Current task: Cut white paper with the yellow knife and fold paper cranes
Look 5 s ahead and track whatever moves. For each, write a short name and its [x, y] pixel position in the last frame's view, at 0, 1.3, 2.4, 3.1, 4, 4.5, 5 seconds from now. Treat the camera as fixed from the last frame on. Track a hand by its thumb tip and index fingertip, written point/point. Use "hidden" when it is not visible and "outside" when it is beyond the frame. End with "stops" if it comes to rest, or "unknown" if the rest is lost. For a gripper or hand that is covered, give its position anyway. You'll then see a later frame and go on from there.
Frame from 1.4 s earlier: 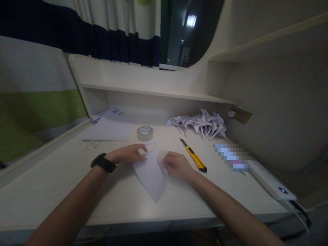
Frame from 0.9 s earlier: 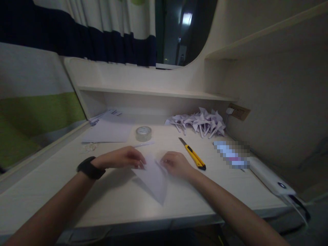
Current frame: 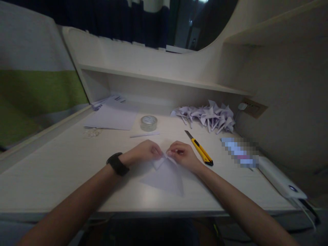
white folded paper pinwheel: [165, 171] [164, 171] [163, 168] [164, 170] [163, 173] [162, 174] [161, 160]
left hand: [161, 158]/[160, 158] [162, 155]/[157, 153] [158, 149]/[153, 150] [157, 154]/[156, 149] [157, 157]/[156, 151] [159, 157]/[157, 150] [151, 136]/[146, 137]
right hand: [168, 153]/[168, 155] [169, 154]/[169, 157] [170, 156]/[169, 157] [170, 158]/[167, 158] [169, 160]/[166, 160] [170, 159]/[166, 160] [173, 150]/[172, 150]

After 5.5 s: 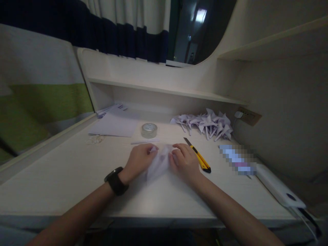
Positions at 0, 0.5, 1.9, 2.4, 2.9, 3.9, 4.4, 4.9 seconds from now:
white folded paper pinwheel: [160, 161] [160, 167] [158, 168] [160, 169] [163, 166] [165, 157] stops
left hand: [157, 151]/[158, 152] [156, 151]/[157, 144] [152, 166]/[149, 167] [153, 167]/[154, 167] [155, 161]/[157, 164] [160, 154]/[160, 149] [161, 153]/[161, 149] [160, 154]/[161, 153]
right hand: [172, 155]/[172, 155] [167, 162]/[170, 164] [164, 167]/[162, 168] [170, 171]/[168, 172] [174, 165]/[168, 166] [172, 156]/[167, 156] [171, 155]/[168, 154] [172, 152]/[170, 153]

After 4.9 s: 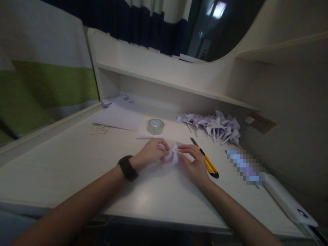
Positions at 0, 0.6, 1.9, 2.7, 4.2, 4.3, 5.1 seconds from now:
left hand: [168, 153]/[169, 152] [168, 155]/[168, 153] [166, 154]/[169, 152] [170, 153]/[169, 159] [168, 152]/[168, 157] stops
right hand: [181, 153]/[179, 153] [179, 156]/[177, 155] [178, 159]/[179, 159] [179, 156]/[181, 156] stops

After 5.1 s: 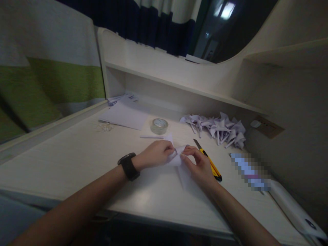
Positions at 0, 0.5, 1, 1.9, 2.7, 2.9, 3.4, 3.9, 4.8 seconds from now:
left hand: [172, 151]/[171, 155] [172, 152]/[171, 156] [173, 151]/[172, 156] [175, 152]/[176, 157] [174, 152]/[173, 158] [174, 152]/[172, 159] [175, 154]/[173, 158] [177, 156]/[175, 160] [181, 155]/[178, 162]

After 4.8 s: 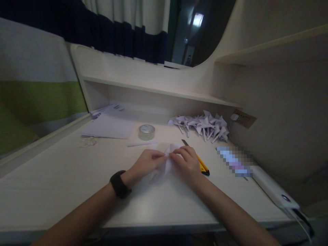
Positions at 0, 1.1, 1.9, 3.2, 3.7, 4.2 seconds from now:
white folded paper pinwheel: [167, 159] [168, 157] [165, 152] [168, 153] [165, 154] [166, 160]
left hand: [167, 158]/[166, 165] [166, 146]/[169, 149] [169, 158]/[170, 150] [167, 159]/[171, 150] [166, 154]/[167, 155] [166, 160]/[168, 157]
right hand: [173, 157]/[170, 156] [177, 150]/[175, 150] [177, 154]/[171, 151] [175, 154]/[172, 152] [173, 156]/[170, 155] [174, 158]/[170, 158]

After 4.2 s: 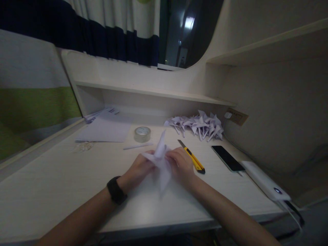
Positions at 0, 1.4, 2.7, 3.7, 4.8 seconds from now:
white folded paper pinwheel: [161, 161] hidden [160, 153] [164, 150] [163, 153]
right hand: [169, 158]/[165, 158] [196, 143]/[199, 139] [167, 153]/[163, 152] [167, 154]/[164, 155] [166, 153]/[165, 155]

